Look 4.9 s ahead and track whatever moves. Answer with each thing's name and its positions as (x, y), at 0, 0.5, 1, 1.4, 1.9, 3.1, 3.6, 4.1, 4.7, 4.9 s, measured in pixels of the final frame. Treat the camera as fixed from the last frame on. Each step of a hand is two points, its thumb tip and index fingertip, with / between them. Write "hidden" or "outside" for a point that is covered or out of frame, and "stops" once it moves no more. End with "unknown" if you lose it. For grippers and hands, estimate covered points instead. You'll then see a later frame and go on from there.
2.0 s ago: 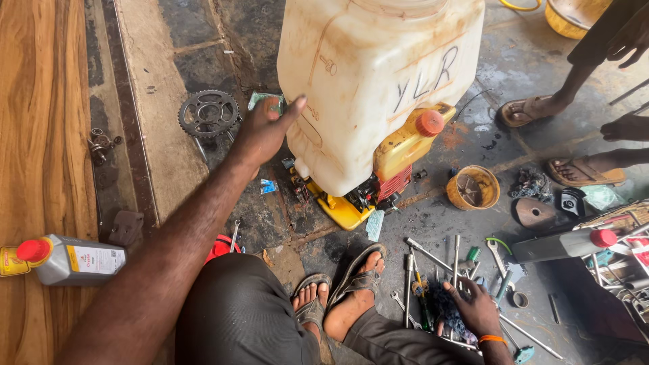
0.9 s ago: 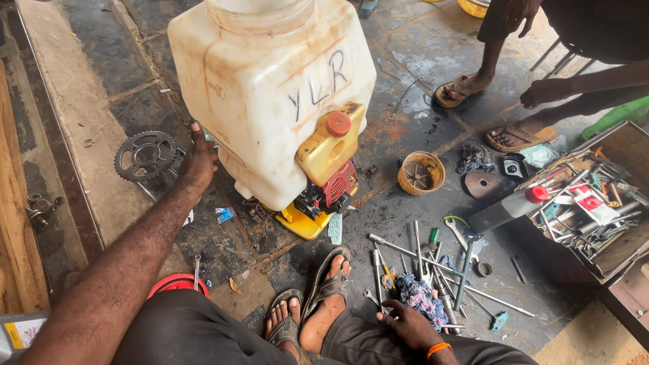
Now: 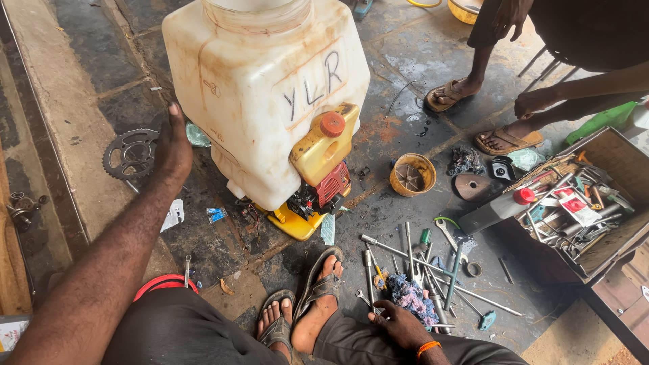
backpack sprayer with white tank and yellow base: (274, 106) (275, 106) (278, 119) (278, 107) (273, 106) (277, 100) stops
small green-handled screwdriver: hidden hidden hidden hidden (348, 231) (330, 227) (331, 227) (331, 224) stops
left hand: (172, 104)/(170, 109) (186, 52)/(175, 48) (283, 101)/(227, 41) (283, 100)/(250, 52) (281, 103)/(253, 54) (276, 102)/(259, 56) stops
right hand: (369, 315)/(375, 308) (377, 307)/(382, 301) (404, 278)/(409, 278) (395, 273)/(402, 270) (351, 234)/(345, 237) (333, 226)/(327, 234) (325, 229)/(335, 230) (331, 220)/(333, 230) (329, 223)/(333, 232) (326, 224)/(331, 222)

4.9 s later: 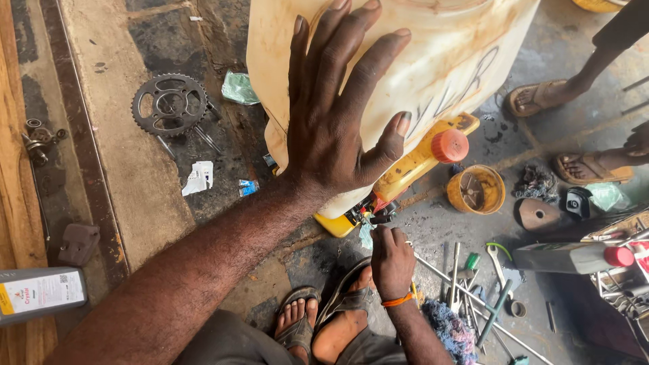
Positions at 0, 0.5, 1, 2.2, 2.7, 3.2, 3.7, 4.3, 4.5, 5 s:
backpack sprayer with white tank and yellow base: (385, 96) (385, 94) (381, 96) (382, 97) (382, 98) (382, 97) (383, 97) (378, 97) (374, 101) (374, 109)
small green-handled screwdriver: (377, 231) (376, 230) (373, 231) (376, 229) (376, 231) (376, 232) (378, 228) (401, 255) (431, 300) (445, 305)
left hand: (407, 116)/(398, 39) (409, 114)/(402, 34) (402, 115)/(395, 37) (400, 111)/(395, 37) (400, 112)/(396, 36) (397, 111)/(394, 35) (398, 111)/(396, 35) (396, 110)/(392, 36) (397, 106)/(392, 34) (395, 107)/(387, 31)
right hand: (375, 233)/(380, 231) (376, 227)/(374, 236) (369, 232)/(378, 232) (375, 226)/(373, 236) (371, 229)/(375, 237) (368, 230)/(381, 234) (374, 225)/(378, 234) (395, 255)/(401, 258) (425, 297)/(433, 295) (434, 304)/(445, 294)

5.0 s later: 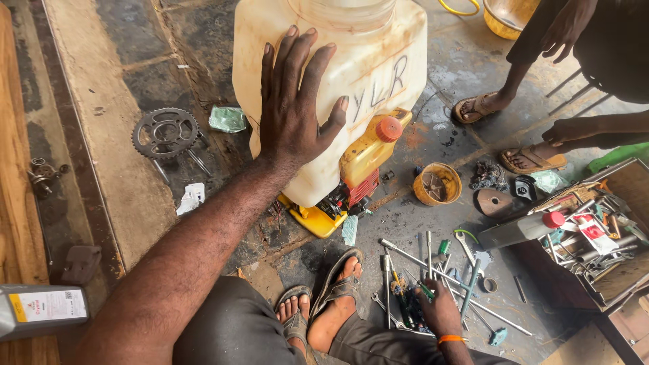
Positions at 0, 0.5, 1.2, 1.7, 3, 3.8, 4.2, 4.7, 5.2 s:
backpack sprayer with white tank and yellow base: (330, 106) (325, 101) (314, 137) (334, 114) (338, 112) (333, 113) stops
small green-handled screwdriver: (426, 291) (431, 337) hidden hidden hidden hidden hidden hidden hidden
left hand: (342, 101)/(327, 49) (247, 50)/(235, 54) (295, 153)/(243, 115) (326, 52)/(257, 17) (327, 54)/(255, 33) (298, 141)/(261, 140) (301, 209)/(291, 218) (353, 223)/(358, 227) (346, 225)/(353, 229)
right hand: (416, 291)/(425, 282) (376, 363)/(382, 329) (358, 271)/(362, 263) (342, 212)/(349, 204) (339, 212)/(335, 203) (351, 207)/(350, 207) (343, 221)/(344, 216) (350, 224)/(345, 226) (344, 219)/(341, 224)

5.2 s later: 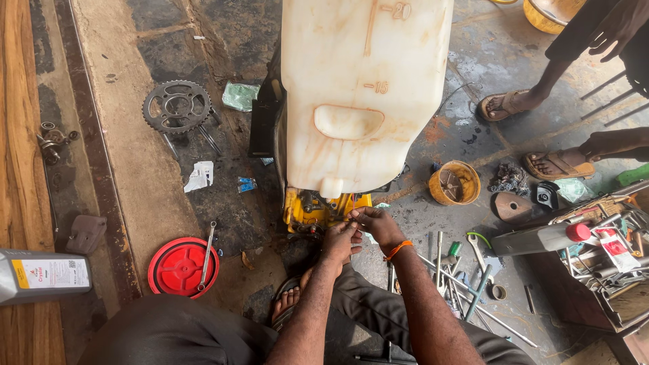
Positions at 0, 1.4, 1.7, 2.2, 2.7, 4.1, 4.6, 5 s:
left hand: (356, 218)/(363, 223) (358, 217)/(357, 221) (355, 209)/(356, 213) (357, 208)/(360, 212) (356, 209)/(359, 211) (359, 210)/(361, 211) (354, 211)/(352, 211) (357, 232)/(355, 231)
right hand: (355, 212)/(351, 216) (372, 221)/(377, 221) (376, 218)/(374, 219) (378, 219)/(375, 219) (376, 217)/(373, 218) (374, 215)/(372, 219) (375, 214)/(372, 214) (374, 231)/(373, 228)

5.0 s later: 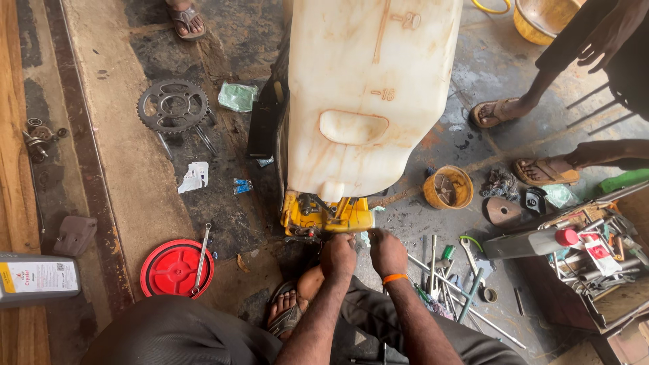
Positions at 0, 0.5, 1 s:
left hand: (354, 235)/(351, 234) (359, 130)/(291, 118) (384, 65)/(278, 24)
right hand: (370, 235)/(368, 231) (368, 316)/(387, 304) (388, 323)/(383, 314)

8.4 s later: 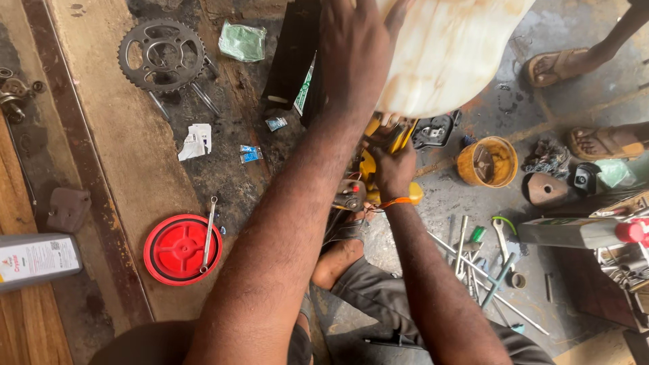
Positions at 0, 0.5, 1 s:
right hand: (368, 145)/(379, 133) (388, 126)/(395, 114) (379, 132)/(385, 121)

